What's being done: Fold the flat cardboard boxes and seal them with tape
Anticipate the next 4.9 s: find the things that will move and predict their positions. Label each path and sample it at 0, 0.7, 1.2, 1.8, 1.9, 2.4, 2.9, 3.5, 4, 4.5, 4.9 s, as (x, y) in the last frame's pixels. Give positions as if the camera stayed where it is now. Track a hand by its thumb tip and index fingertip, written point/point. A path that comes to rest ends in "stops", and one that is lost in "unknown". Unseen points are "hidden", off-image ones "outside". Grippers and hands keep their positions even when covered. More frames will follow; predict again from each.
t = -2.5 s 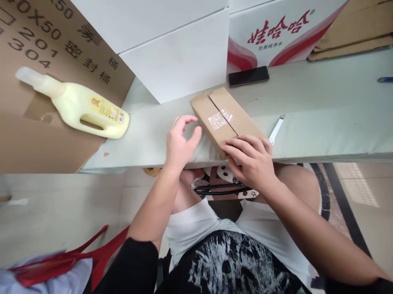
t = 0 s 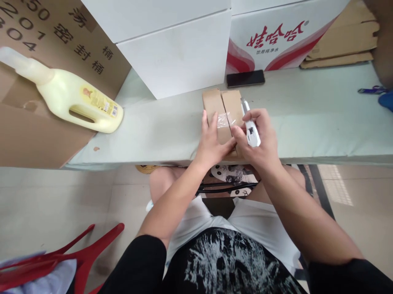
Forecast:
white utility knife: (251, 125) (248, 131) (245, 132) (242, 134) (242, 134) (241, 134) (243, 135) (245, 137) stops
left hand: (240, 138)/(218, 113) (238, 139)/(217, 112) (230, 134)/(215, 114) stops
right hand: (232, 128)/(240, 124) (237, 129)/(236, 120) (235, 132)/(233, 123) (233, 133)/(233, 127) (233, 134)/(233, 127) (232, 135)/(232, 128) (233, 135)/(233, 130) (235, 136)/(236, 132) (235, 137)/(236, 133) (235, 137)/(235, 135) (236, 139)/(237, 137)

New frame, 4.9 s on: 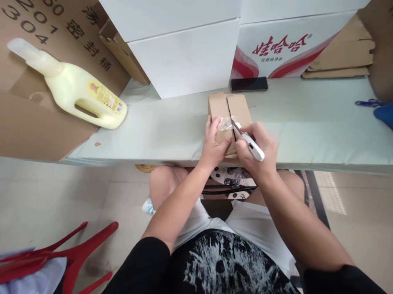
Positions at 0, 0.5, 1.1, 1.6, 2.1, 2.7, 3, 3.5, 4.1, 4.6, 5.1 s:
small brown cardboard box: (229, 122) (229, 121) (230, 122) (230, 122) (230, 122) (233, 124) (233, 124) (234, 124) (230, 123) (218, 123) (212, 130)
white utility knife: (249, 141) (250, 142) (252, 144) (253, 145) (254, 147) (306, 147) (277, 133) (271, 133) stops
left hand: (234, 135)/(221, 117) (234, 135)/(220, 117) (235, 134)/(221, 117) (235, 134)/(221, 117) (234, 135)/(221, 117) (233, 135)/(221, 117) (233, 134)/(221, 116) (244, 147)/(219, 113) (216, 141)/(214, 123) (221, 158)/(223, 148) (190, 155)/(182, 136)
right hand: (241, 140)/(242, 138) (241, 142)/(244, 140) (244, 143)/(246, 141) (245, 144)/(247, 143) (245, 146)/(247, 146) (290, 141)/(291, 134) (270, 140)/(270, 131) (264, 151)/(263, 129) (249, 149)/(248, 135) (239, 159)/(238, 142) (246, 155)/(242, 142)

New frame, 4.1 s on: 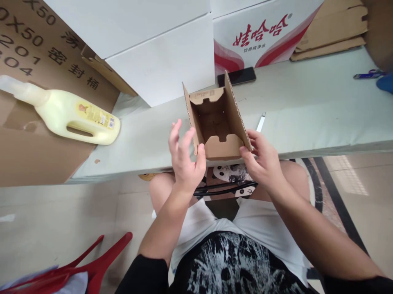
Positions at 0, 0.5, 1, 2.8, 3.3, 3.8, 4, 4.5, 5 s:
small brown cardboard box: (216, 123) (205, 124) (199, 133) (214, 137) (217, 137) (212, 148) (210, 150) (207, 164) (204, 177)
left hand: (203, 144)/(198, 126) (214, 159)/(214, 149) (180, 162)/(172, 143) (179, 146)/(172, 141) unknown
right hand: (240, 147)/(238, 132) (230, 159)/(228, 141) (237, 154)/(234, 140) (236, 167)/(233, 160) (242, 162)/(241, 159) (243, 162)/(242, 164) (243, 168)/(241, 166) (238, 139)/(236, 131) (224, 132)/(223, 129)

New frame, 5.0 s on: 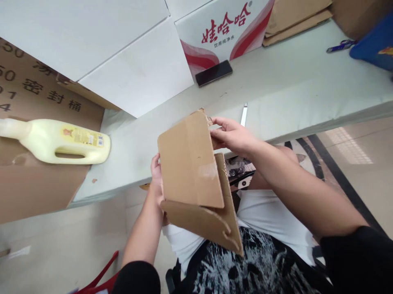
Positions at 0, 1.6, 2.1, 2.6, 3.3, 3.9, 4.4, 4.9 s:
small brown cardboard box: (196, 178) hidden (251, 17) stops
small brown cardboard box: (87, 94) (87, 94) (87, 94) (87, 94) (90, 108) (91, 144) (157, 128) (146, 125)
left hand: (161, 152)/(174, 153) (204, 157)/(207, 155) (185, 167)/(191, 164) (160, 150)/(163, 148) (95, 109)/(89, 103) (125, 148)/(122, 142) (182, 148)/(185, 144) (174, 150)/(176, 142)

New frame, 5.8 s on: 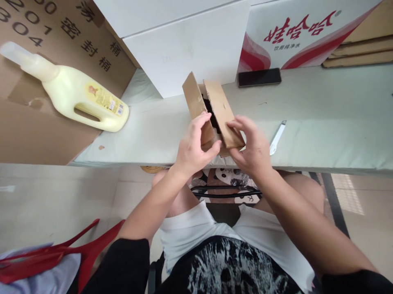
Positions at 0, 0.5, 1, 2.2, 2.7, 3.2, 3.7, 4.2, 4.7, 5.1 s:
small brown cardboard box: (213, 116) (214, 116) (219, 117) (194, 115) (232, 115) (239, 121) (237, 120) (240, 118) stops
left hand: (217, 141)/(212, 115) (230, 148)/(227, 129) (231, 156)/(228, 133) (157, 121)/(168, 111) (193, 143)/(206, 137) (224, 165)/(228, 167) (215, 140)/(217, 148) (236, 127)/(235, 111) stops
right hand: (227, 142)/(228, 118) (233, 149)/(224, 137) (237, 159)/(234, 141) (245, 160)/(251, 136) (236, 155)/(241, 126) (241, 141)/(244, 127) (243, 144)/(244, 126) (241, 142)/(242, 126) (267, 140)/(268, 129) (272, 146)/(267, 139)

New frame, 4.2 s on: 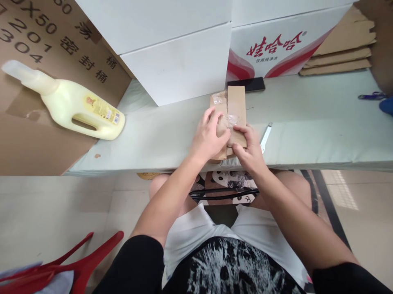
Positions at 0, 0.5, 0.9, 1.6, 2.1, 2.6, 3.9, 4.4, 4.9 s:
white utility knife: (266, 137) (269, 136) (265, 137) (290, 122) (249, 131) (233, 135) (233, 114) (238, 120) (234, 120)
right hand: (232, 144)/(232, 129) (256, 142)/(257, 132) (261, 147)/(257, 141) (263, 114)/(273, 109) (232, 116)/(234, 113) (226, 120)/(227, 116) (213, 248)/(211, 245) (215, 251)/(213, 250) (206, 228)/(208, 230)

